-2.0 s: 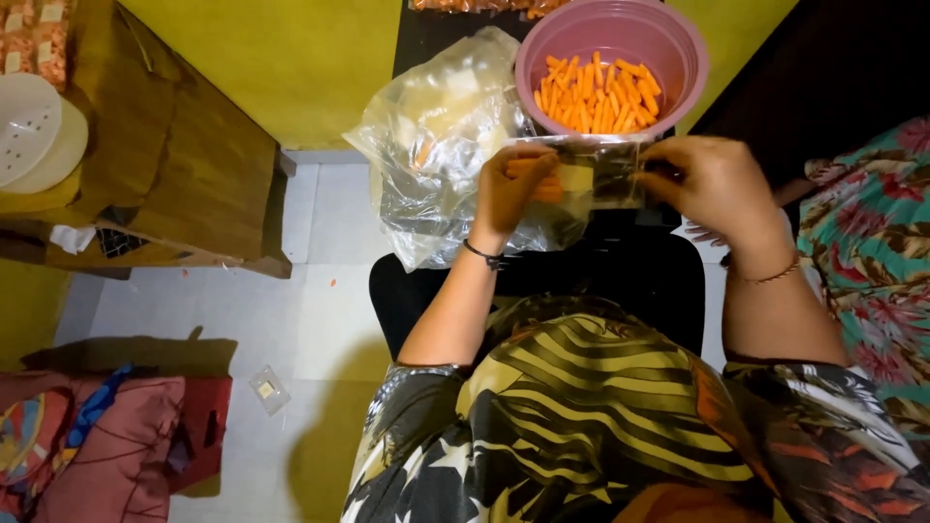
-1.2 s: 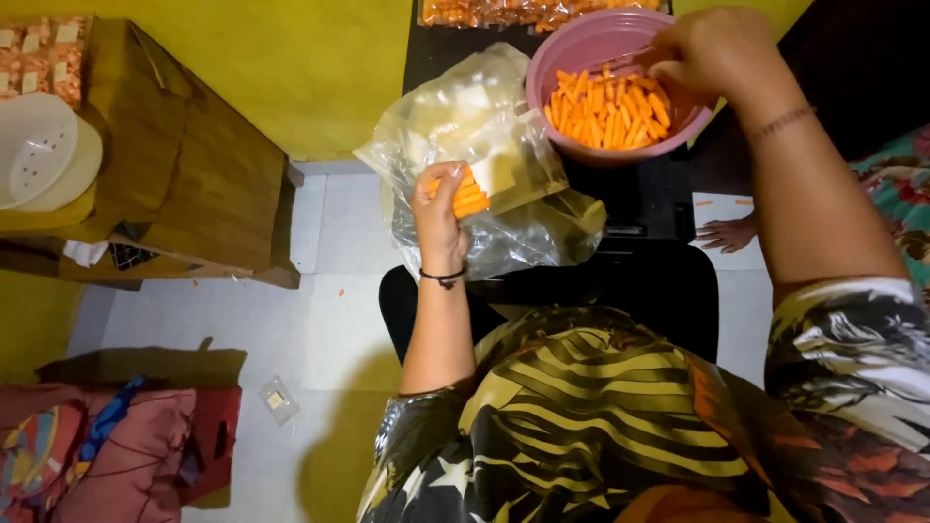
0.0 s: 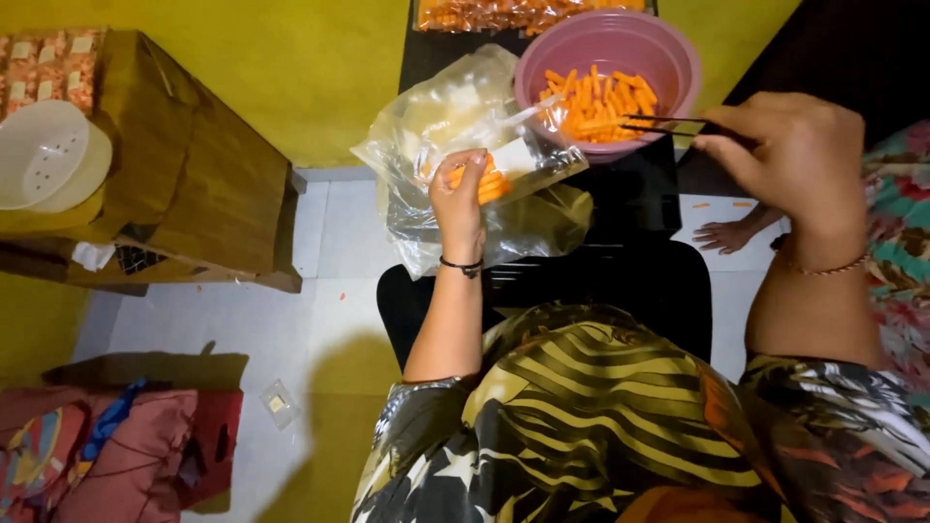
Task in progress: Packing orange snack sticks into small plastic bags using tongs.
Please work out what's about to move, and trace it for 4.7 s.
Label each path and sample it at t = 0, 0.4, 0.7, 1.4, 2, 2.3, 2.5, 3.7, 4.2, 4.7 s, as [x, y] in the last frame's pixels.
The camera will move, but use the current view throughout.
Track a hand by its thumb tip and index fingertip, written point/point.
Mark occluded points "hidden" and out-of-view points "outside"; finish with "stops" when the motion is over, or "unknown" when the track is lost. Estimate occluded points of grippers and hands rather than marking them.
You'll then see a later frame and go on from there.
small clear plastic bag with white label: [516, 160] [548, 164] [577, 171] [588, 178] [591, 188] [590, 190] [533, 167] [504, 144] stops
metal tongs: [679, 125] [665, 152] [647, 165] [657, 169] [647, 177] [642, 181] [680, 155] [667, 86] [665, 94] [690, 82]
orange snack stick: [602, 123] [584, 148] [566, 156] [571, 164] [561, 171] [553, 173] [487, 160] [459, 151] [466, 148] [463, 144]
orange snack stick: hidden hidden hidden hidden hidden hidden hidden hidden [618, 103] [622, 81]
left hand: [479, 159]/[480, 154] [512, 165]/[511, 160] [547, 164]/[536, 159] [558, 174]/[556, 167] [567, 182]/[566, 178] [582, 178]/[562, 181] [499, 166]/[491, 159] [472, 176]/[461, 155] stops
right hand: [707, 133]/[721, 110] [686, 164]/[693, 141] [653, 181]/[655, 161] [671, 182]/[672, 164] [658, 196]/[664, 171] [657, 201]/[661, 181] [696, 171]/[708, 137] [682, 94]/[695, 77] [687, 103]/[701, 77] [712, 88]/[728, 65]

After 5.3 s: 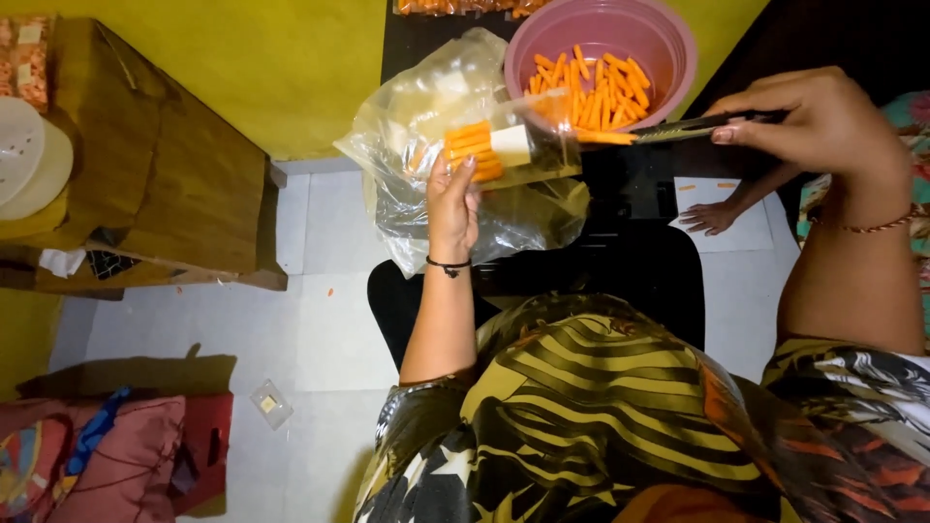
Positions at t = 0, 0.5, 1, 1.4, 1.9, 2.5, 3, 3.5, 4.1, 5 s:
small clear plastic bag with white label: [510, 141] [544, 152] [568, 140] [556, 134] [566, 136] [560, 141] [468, 128] [477, 134] [482, 132] [486, 127]
metal tongs: [700, 126] [665, 137] [634, 141] [638, 136] [627, 140] [614, 149] [670, 73] [622, 77] [635, 69] [659, 59]
orange snack stick: [466, 131] [502, 129] hidden hidden hidden hidden hidden hidden hidden hidden
orange snack stick: [606, 138] [579, 157] [557, 160] [545, 154] [536, 158] [525, 165] hidden hidden hidden hidden
left hand: [469, 162]/[464, 143] [504, 163]/[501, 133] [526, 153]/[525, 123] [517, 146]/[516, 126] [526, 149]/[524, 127] [528, 157]/[521, 132] [434, 153]/[420, 138] [446, 158]/[426, 138] [450, 156]/[430, 134] [454, 155]/[439, 140]
right hand: [728, 136]/[717, 111] [694, 145]/[679, 121] [658, 149]/[643, 124] [662, 146]/[652, 123] [646, 156]/[643, 128] [632, 164]/[629, 141] [697, 73]/[719, 50] [638, 79]/[642, 66] [659, 72]/[662, 51] [679, 74]/[684, 48]

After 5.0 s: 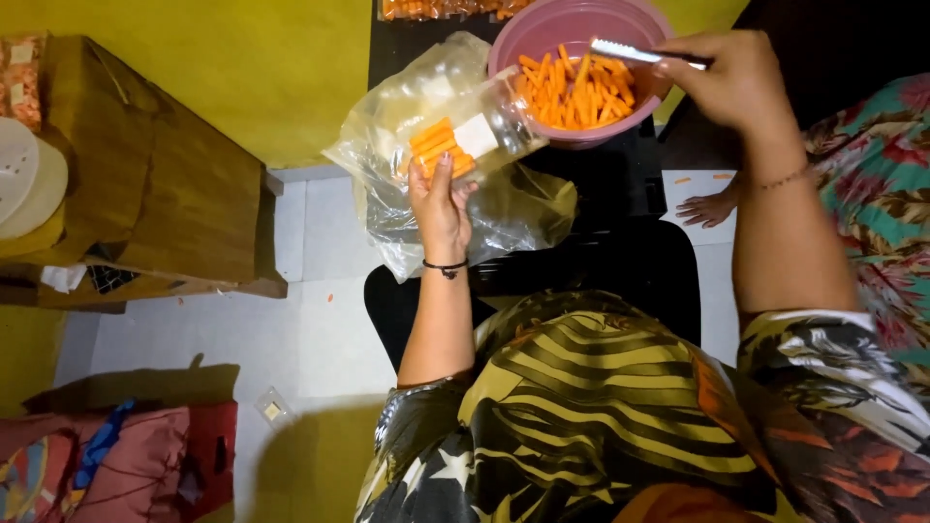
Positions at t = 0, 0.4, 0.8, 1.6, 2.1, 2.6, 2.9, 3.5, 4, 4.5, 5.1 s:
small clear plastic bag with white label: [477, 129] [497, 126] [494, 123] [529, 134] [525, 134] [536, 142] [539, 144] [538, 145] [536, 151] [469, 134] [479, 138]
metal tongs: [647, 55] [627, 80] [610, 121] [586, 139] [609, 138] [598, 142] [590, 149] [594, 148] [579, 157] [655, 83] [598, 77]
orange snack stick: [584, 70] [560, 100] [540, 126] [523, 148] [520, 152] [518, 154] [510, 160] [507, 160] hidden hidden hidden
left hand: [445, 159]/[430, 145] [463, 157]/[452, 143] [457, 156]/[444, 144] [498, 148]/[478, 130] [491, 152]/[481, 134] [499, 155]/[493, 139] [496, 153]/[503, 141] [499, 155]/[501, 148] [502, 160]/[499, 155] [437, 163]/[424, 156] [444, 164]/[439, 154]
right hand: [667, 69]/[671, 44] [641, 103]/[643, 76] [622, 136]/[623, 113] [607, 152]/[600, 139] [634, 148]/[627, 131] [623, 151]/[615, 127] [615, 159]/[605, 131] [623, 158]/[609, 128] [601, 170]/[595, 148] [672, 88]/[684, 62] [615, 78]/[597, 58]

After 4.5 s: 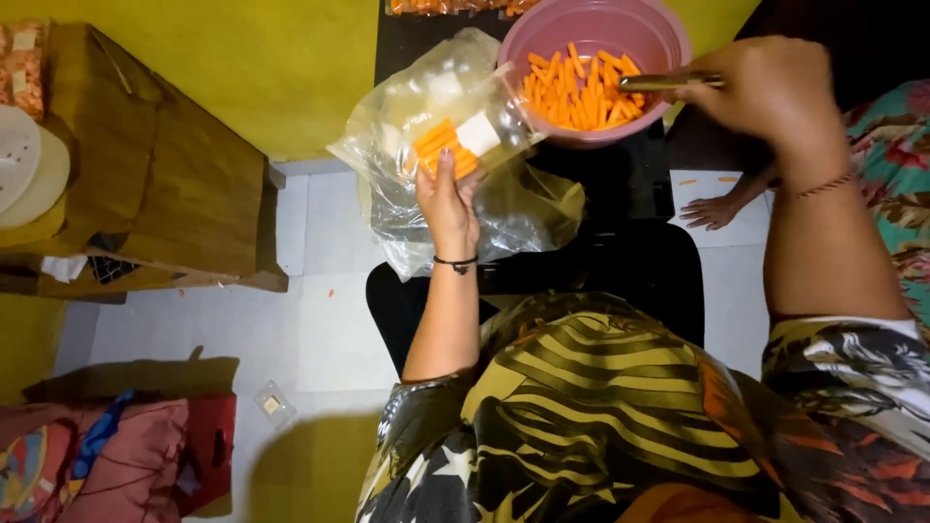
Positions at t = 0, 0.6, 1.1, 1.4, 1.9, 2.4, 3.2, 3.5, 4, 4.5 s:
small clear plastic bag with white label: [478, 128] [488, 132] [490, 128] [492, 128] [491, 130] [489, 127] [491, 128] [490, 128] [491, 125] [502, 121]
metal tongs: [668, 81] [610, 73] [627, 85] [633, 89] [634, 88] [657, 74] [635, 77] [677, 82] [690, 67] [638, 95]
orange snack stick: hidden hidden hidden hidden hidden hidden hidden hidden [611, 85] [569, 91]
left hand: [445, 156]/[431, 150] [452, 158]/[447, 147] [455, 155]/[451, 149] [455, 155]/[453, 150] [456, 156]/[450, 146] [455, 155]/[451, 146] [454, 155]/[451, 148] [456, 155]/[451, 146] [457, 153]/[453, 147] [471, 155]/[445, 140]
right hand: [686, 86]/[700, 60] [628, 75]/[609, 55] [658, 80]/[652, 70] [663, 90]/[650, 71] [664, 86]/[658, 65] [686, 74]/[686, 53] [645, 82]/[658, 63] [686, 89]/[711, 68] [717, 83]/[716, 59] [653, 114]/[655, 91]

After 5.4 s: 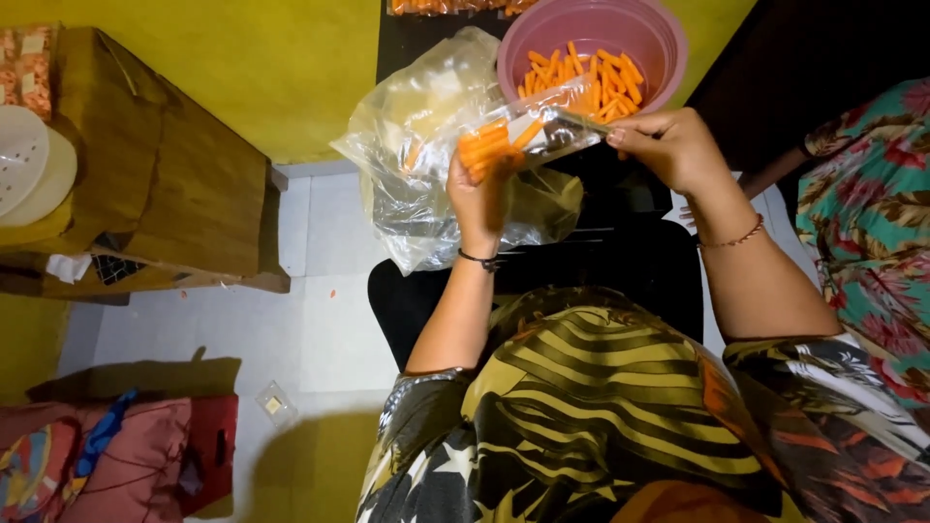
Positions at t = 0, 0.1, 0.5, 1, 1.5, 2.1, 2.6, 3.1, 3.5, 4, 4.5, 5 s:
small clear plastic bag with white label: [532, 132] [530, 133] [533, 137] [531, 136] [545, 140] [543, 140] [549, 141] [543, 144] [482, 130] stops
metal tongs: [599, 126] [589, 131] [595, 139] [612, 131] [604, 137] [614, 132] [607, 138] [600, 141] [661, 61] [602, 55] [608, 60] [656, 58]
orange snack stick: [527, 135] [523, 137] [521, 149] [523, 147] [527, 150] [528, 148] [522, 152] [514, 155] hidden hidden hidden hidden
left hand: [514, 154]/[486, 139] [515, 156]/[489, 143] [510, 155]/[492, 146] [500, 161]/[494, 161] [516, 161]/[512, 155] [510, 160]/[509, 156] [519, 164]/[514, 152] [505, 154]/[508, 146] [443, 154]/[429, 145] [444, 161]/[436, 152] [446, 159]/[443, 151] [446, 157]/[445, 154]
right hand: [609, 138]/[608, 127] [605, 146]/[601, 134] [615, 151]/[609, 133] [635, 141]/[626, 123] [624, 150]/[614, 123] [638, 143]/[629, 121] [632, 147]/[624, 124] [625, 153]/[616, 128] [679, 64]/[694, 42] [613, 49]/[629, 41] [627, 55]/[637, 47] [689, 72]/[690, 52]

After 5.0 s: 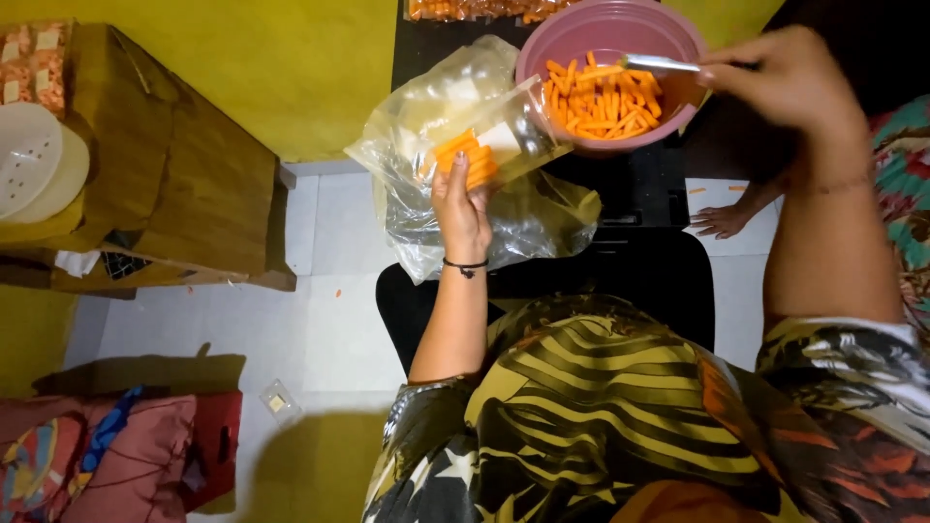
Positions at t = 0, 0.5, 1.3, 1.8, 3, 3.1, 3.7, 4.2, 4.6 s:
small clear plastic bag with white label: [500, 138] [520, 134] [561, 152] [553, 148] [508, 140] [499, 140] [504, 143] stops
metal tongs: [677, 65] [660, 117] [618, 147] [629, 141] [675, 92] [664, 73] [614, 55] [637, 67] [681, 72]
orange snack stick: [600, 73] [585, 120] [539, 152] [540, 148] hidden hidden hidden hidden hidden
orange snack stick: hidden hidden hidden hidden hidden hidden hidden [580, 77] [606, 76]
left hand: [459, 160]/[458, 157] [480, 154]/[478, 151] [525, 161]/[517, 154] [517, 159]/[518, 149] [475, 160]/[466, 155] [468, 164]/[460, 163] [469, 165]/[461, 161] [469, 165]/[463, 162] [473, 163]/[469, 157]
right hand: [710, 80]/[712, 60] [689, 130]/[685, 111] [635, 156]/[631, 140] [642, 151]/[639, 132] [693, 102]/[700, 79] [685, 80]/[702, 56] [619, 53]/[641, 43] [661, 68]/[663, 60] [711, 87]/[713, 70]

